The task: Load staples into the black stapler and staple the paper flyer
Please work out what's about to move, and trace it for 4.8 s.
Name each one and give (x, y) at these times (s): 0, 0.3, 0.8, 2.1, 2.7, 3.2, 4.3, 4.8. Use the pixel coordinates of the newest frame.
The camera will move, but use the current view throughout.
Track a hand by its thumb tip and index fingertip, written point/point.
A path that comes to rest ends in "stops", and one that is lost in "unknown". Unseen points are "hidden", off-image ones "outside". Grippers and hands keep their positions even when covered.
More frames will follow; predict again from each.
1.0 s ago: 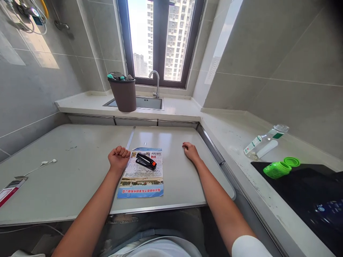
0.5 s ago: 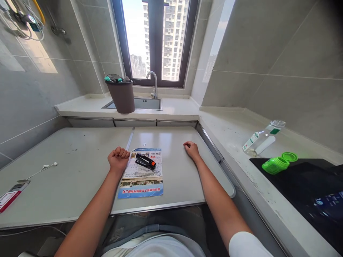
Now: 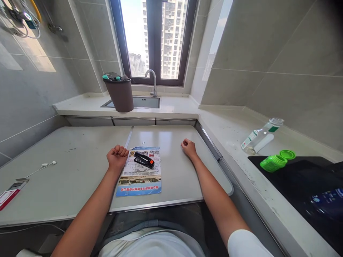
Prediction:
black stapler with orange button: (144, 160) (144, 160) (144, 160) (166, 156) (160, 158) stops
printed paper flyer: (140, 172) (140, 172) (140, 172) (167, 169) stops
left hand: (119, 151)/(115, 154) (121, 149)/(116, 154) (127, 147)/(119, 157) (143, 164)/(145, 165) (151, 163)/(153, 157) stops
right hand: (183, 144)/(183, 146) (180, 146)/(184, 149) (172, 149)/(178, 154) (166, 161)/(169, 158) (162, 160)/(162, 156) (161, 160)/(161, 155) (171, 152)/(175, 158) (170, 152)/(178, 157)

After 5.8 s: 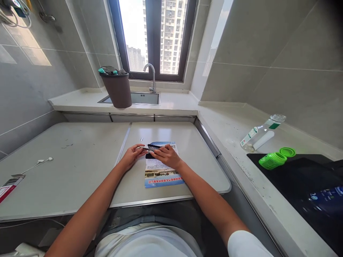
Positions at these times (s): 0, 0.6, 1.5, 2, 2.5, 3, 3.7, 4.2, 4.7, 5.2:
black stapler with orange button: (156, 150) (156, 150) (161, 150) (163, 148) stops
short strip of staples: (141, 138) (141, 138) (141, 138) (141, 138) (141, 139) hidden hidden (152, 144) (153, 148) hidden
short strip of staples: hidden hidden (146, 151) (171, 143) (188, 136) (182, 137) stops
left hand: (144, 148)/(145, 146) (144, 149)/(145, 148) (146, 150)/(147, 145) (150, 154)/(151, 150) (142, 140)/(144, 139) (141, 142)/(144, 142) (146, 142)/(149, 142) (150, 145)/(153, 143) (152, 149)/(154, 148) (153, 150)/(155, 149)
right hand: (157, 155)/(150, 155) (155, 156)/(149, 156) (155, 154)/(154, 147) (150, 156)/(150, 157) (187, 135)/(186, 137) (180, 134)/(181, 136) (165, 154)/(162, 148) stops

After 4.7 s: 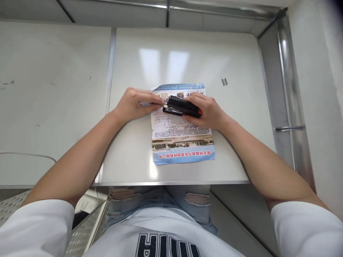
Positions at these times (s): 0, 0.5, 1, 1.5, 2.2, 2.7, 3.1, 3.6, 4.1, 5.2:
black stapler with orange button: (183, 107) (184, 107) (196, 102) (191, 105) (218, 97) (205, 107) (201, 108) (199, 110) (199, 110) (194, 111)
printed paper flyer: (182, 124) (182, 124) (182, 124) (182, 124) (160, 122) stops
left hand: (162, 107)/(164, 104) (163, 109)/(166, 106) (164, 110)/(166, 105) (171, 111)/(172, 96) (168, 115)/(176, 100) (168, 118)/(180, 109) (167, 127)/(184, 122) (167, 129)/(185, 122) (167, 126)/(186, 121) (164, 125)/(184, 121)
right hand: (183, 117)/(180, 103) (183, 116)/(181, 103) (195, 110)/(193, 101) (194, 112)/(190, 98) (217, 104)/(215, 95) (202, 115)/(193, 99) (200, 112)/(188, 100) (199, 112)/(185, 103) (201, 112)/(184, 105) (199, 114)/(180, 108)

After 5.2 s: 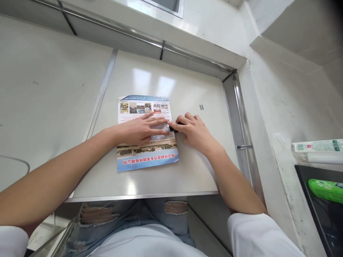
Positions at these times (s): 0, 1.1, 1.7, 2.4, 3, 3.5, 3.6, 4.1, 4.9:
black stapler with orange button: (178, 127) (177, 113) (174, 120) (176, 126) (193, 128) (193, 128) (193, 128) (193, 128) (171, 128)
printed paper flyer: (147, 132) (145, 133) (152, 134) (169, 142) (181, 140) (181, 140) (181, 140) (181, 140) (159, 143)
left hand: (151, 137)/(169, 135) (155, 138)/(167, 142) (146, 115)/(150, 118) (151, 120)/(158, 119) (152, 120)/(157, 120) (151, 119)/(157, 119) (151, 119)/(157, 119) (150, 119)/(157, 119) (89, 68)/(84, 88)
right hand: (182, 130)/(167, 123) (175, 118)/(180, 119) (176, 127)/(179, 125) (179, 133)/(180, 130) (205, 109)/(205, 122) (193, 111)/(192, 101) (191, 112)/(189, 102) (188, 113)/(190, 100) (165, 113)/(157, 101)

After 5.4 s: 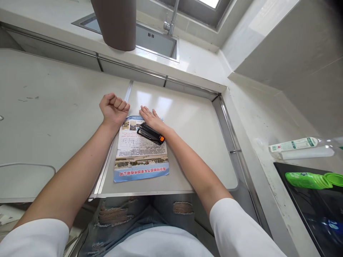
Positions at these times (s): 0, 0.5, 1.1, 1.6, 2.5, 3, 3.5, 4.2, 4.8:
black stapler with orange button: (151, 133) (151, 134) (151, 134) (151, 134) (151, 134) (151, 134) (152, 135) (175, 138) (172, 131)
printed paper flyer: (142, 148) (140, 149) (140, 149) (140, 149) (140, 149) (140, 149) (140, 149) (167, 152) (169, 149)
left hand: (113, 91)/(110, 106) (118, 91)/(113, 106) (128, 95)/(118, 106) (129, 99)/(120, 108) (132, 99)/(122, 108) (134, 100)/(123, 109) (134, 100)/(123, 109) (153, 119)/(139, 121) (161, 138)/(162, 129)
right hand: (147, 122)/(138, 112) (183, 119)/(180, 119) (197, 120)/(193, 122) (195, 121)/(193, 123) (194, 122)/(191, 124) (160, 144)/(157, 128) (161, 144)/(155, 130) (183, 147)/(179, 142) (176, 136)/(175, 132)

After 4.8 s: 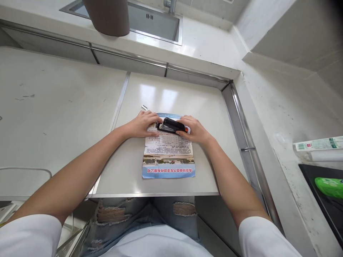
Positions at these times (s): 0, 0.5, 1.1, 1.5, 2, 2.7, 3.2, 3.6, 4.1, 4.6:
black stapler with orange button: (172, 126) (171, 125) (170, 125) (166, 123) (166, 120) (173, 123) stops
short strip of staples: hidden hidden hidden hidden hidden (150, 114) (168, 112) (182, 109) (198, 107) hidden
left hand: (160, 135)/(161, 125) (159, 130)/(159, 125) (159, 131)/(158, 127) (158, 121)/(157, 116) (157, 115)/(156, 116) (151, 114)/(161, 110) (151, 139)/(161, 131) (151, 138)/(161, 129) (146, 105)/(146, 106) (144, 112)/(150, 112)
right hand: (176, 132)/(175, 128) (183, 126)/(174, 124) (170, 132)/(169, 122) (170, 129)/(164, 124) (169, 131)/(162, 127) (172, 127)/(174, 122) (157, 148)/(146, 144) (158, 147)/(150, 145) (198, 110)/(194, 105) (195, 112)/(193, 108)

